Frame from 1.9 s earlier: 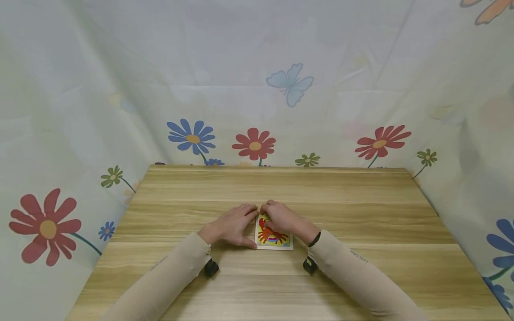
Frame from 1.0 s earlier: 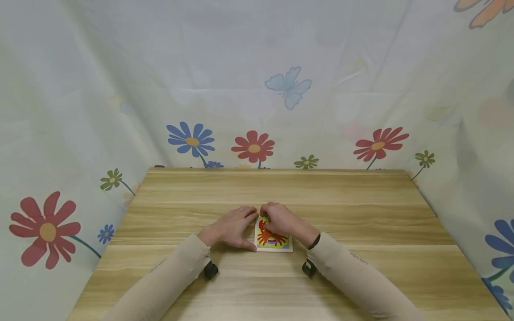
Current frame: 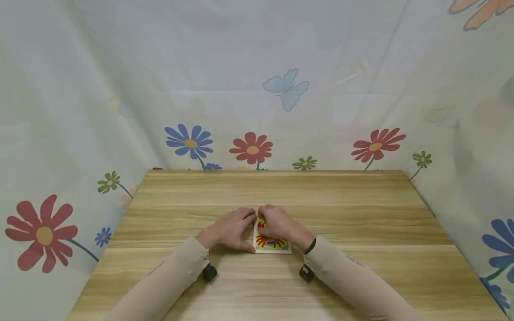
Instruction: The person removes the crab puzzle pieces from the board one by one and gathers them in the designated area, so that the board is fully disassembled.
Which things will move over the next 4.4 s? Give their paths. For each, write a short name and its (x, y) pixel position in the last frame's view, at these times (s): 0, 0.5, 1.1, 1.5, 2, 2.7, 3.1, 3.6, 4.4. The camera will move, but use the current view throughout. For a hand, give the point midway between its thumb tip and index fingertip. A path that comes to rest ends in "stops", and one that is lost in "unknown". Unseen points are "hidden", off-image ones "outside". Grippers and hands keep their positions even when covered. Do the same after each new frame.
yellow puzzle piece with red crab claw: (261, 224) (261, 223) (262, 221) (268, 213) (278, 206) (298, 204) (306, 206) (310, 211) (312, 212)
right hand: (255, 222) (255, 221) (256, 220) (260, 213) (269, 207) (290, 205) (297, 207) (303, 211) (304, 212)

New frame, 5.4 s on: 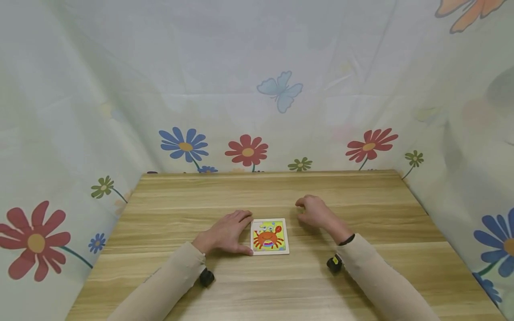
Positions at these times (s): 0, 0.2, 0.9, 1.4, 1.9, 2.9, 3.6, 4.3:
right hand: (292, 209) (286, 209) (266, 216) (260, 221) (258, 224) (257, 226) (258, 225) (259, 221)

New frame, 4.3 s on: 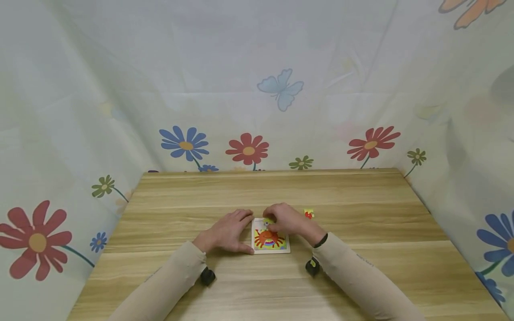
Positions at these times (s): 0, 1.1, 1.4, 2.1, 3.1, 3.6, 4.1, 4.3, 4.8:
yellow puzzle piece with crab eyes: (269, 222) (287, 208) (298, 204) (312, 207) (320, 212) stops
right hand: (260, 220) (278, 207) (288, 205) (306, 205) (312, 211) (312, 211) (308, 208) (304, 207) (292, 210)

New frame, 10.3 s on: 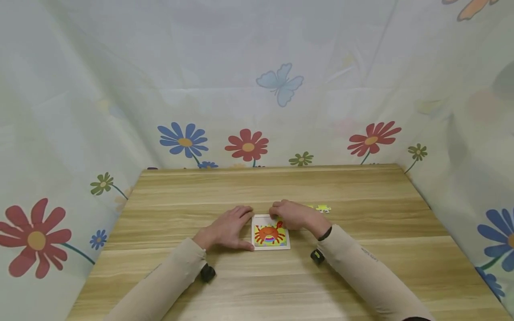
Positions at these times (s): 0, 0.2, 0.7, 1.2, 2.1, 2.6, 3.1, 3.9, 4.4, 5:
puzzle piece with red claw and blue bubble: (279, 223) (279, 223) (280, 222) (281, 220) (283, 218) (287, 211) (296, 203) (318, 197) (328, 200) (334, 204)
right hand: (272, 220) (272, 219) (271, 220) (270, 219) (272, 217) (276, 210) (286, 203) (306, 198) (317, 200) (324, 204)

